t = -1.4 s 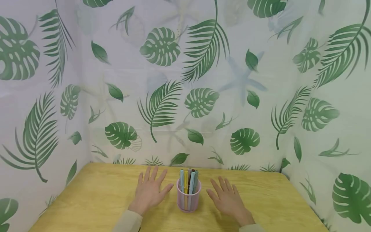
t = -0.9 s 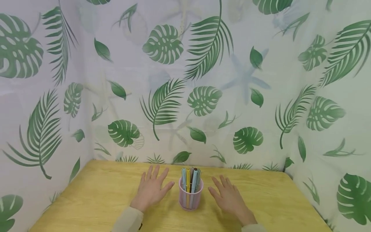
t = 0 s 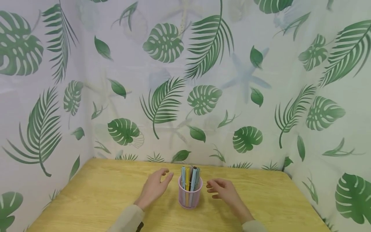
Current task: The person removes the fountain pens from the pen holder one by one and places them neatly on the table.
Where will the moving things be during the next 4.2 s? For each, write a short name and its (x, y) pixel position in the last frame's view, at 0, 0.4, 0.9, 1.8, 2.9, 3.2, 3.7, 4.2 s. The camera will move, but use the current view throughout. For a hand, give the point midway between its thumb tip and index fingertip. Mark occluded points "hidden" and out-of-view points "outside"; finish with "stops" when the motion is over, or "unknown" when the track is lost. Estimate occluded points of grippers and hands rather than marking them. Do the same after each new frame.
left hand: (178, 167) (184, 170) (189, 175) (190, 180) stops
right hand: (213, 176) (211, 175) (209, 174) (207, 170) (203, 164) stops

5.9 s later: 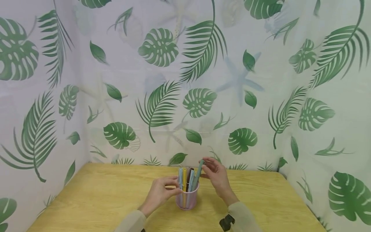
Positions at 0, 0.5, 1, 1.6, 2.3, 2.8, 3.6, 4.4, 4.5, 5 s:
green fountain pen: (197, 179) (198, 176) (202, 171) (206, 168) (208, 178) (210, 181) (210, 187) (211, 190) (211, 191) (211, 195)
right hand: (207, 158) (209, 156) (213, 152) (216, 149) (216, 158) (216, 160) (215, 164) (215, 167) (215, 168) (215, 172)

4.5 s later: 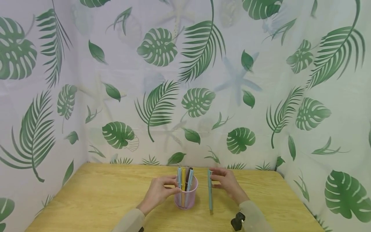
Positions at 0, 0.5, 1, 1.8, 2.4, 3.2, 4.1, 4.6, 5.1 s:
green fountain pen: (210, 190) (210, 194) (209, 194) (209, 197) (209, 199) (209, 200) (208, 198) (207, 198) (209, 201)
right hand: (214, 167) (214, 171) (214, 173) (212, 177) stops

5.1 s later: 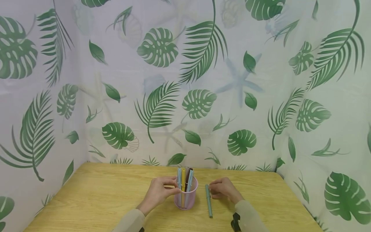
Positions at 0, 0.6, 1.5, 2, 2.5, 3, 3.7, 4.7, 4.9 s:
right hand: (214, 180) (214, 177) (209, 172) (204, 171) (202, 170) (199, 170) (196, 170) (200, 167) (202, 164)

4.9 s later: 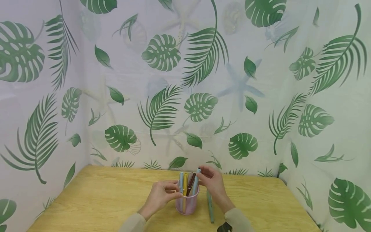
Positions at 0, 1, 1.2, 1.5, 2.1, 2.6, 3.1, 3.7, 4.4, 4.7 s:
light blue fountain pen: (195, 187) (196, 184) (196, 183) (196, 181) (198, 177) (203, 175) (206, 178) (209, 182) (215, 189) (218, 194)
right hand: (202, 166) (205, 165) (205, 164) (206, 162) (209, 158) (213, 157) (214, 159) (216, 162) (220, 168) (222, 172)

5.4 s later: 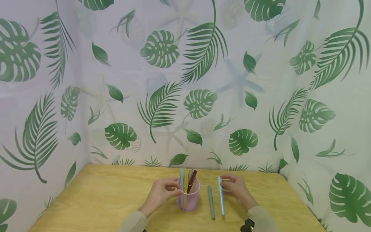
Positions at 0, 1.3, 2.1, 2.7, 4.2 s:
right hand: (224, 175) (222, 181) stops

